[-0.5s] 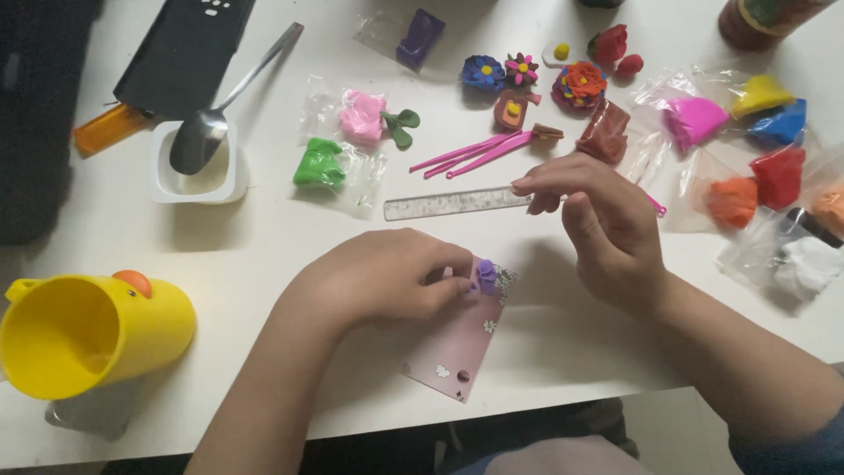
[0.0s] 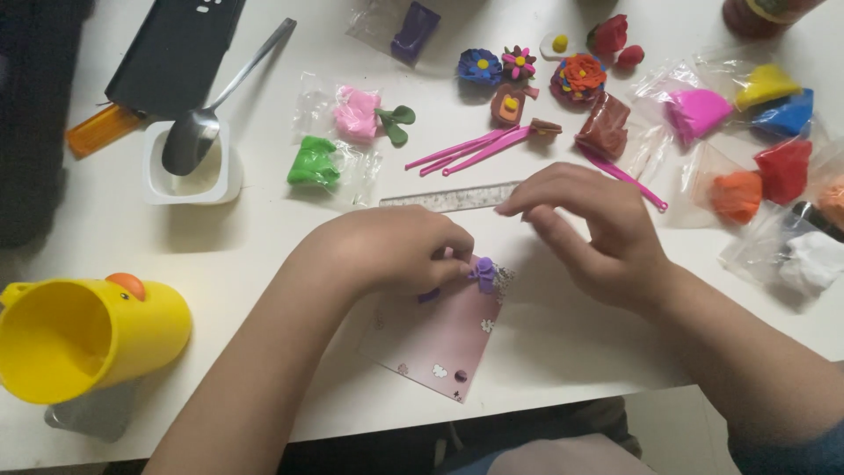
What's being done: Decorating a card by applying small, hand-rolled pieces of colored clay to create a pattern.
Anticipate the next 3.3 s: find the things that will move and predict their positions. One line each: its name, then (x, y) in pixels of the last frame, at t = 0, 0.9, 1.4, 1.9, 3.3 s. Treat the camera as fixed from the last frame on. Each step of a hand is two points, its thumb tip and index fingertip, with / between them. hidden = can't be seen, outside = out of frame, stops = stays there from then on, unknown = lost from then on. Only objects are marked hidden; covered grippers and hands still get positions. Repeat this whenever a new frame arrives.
purple clay flower: (484, 274) (478, 278) (476, 278) (476, 279) (462, 285)
left hand: (457, 275)/(459, 271) (460, 279)/(440, 267) (459, 281)/(439, 266) (459, 282)/(437, 269) (469, 253)/(479, 161)
right hand: (540, 206)/(514, 196) (503, 274)/(492, 263) (497, 273)/(487, 263) (493, 274)/(482, 261) (488, 239)/(490, 228)

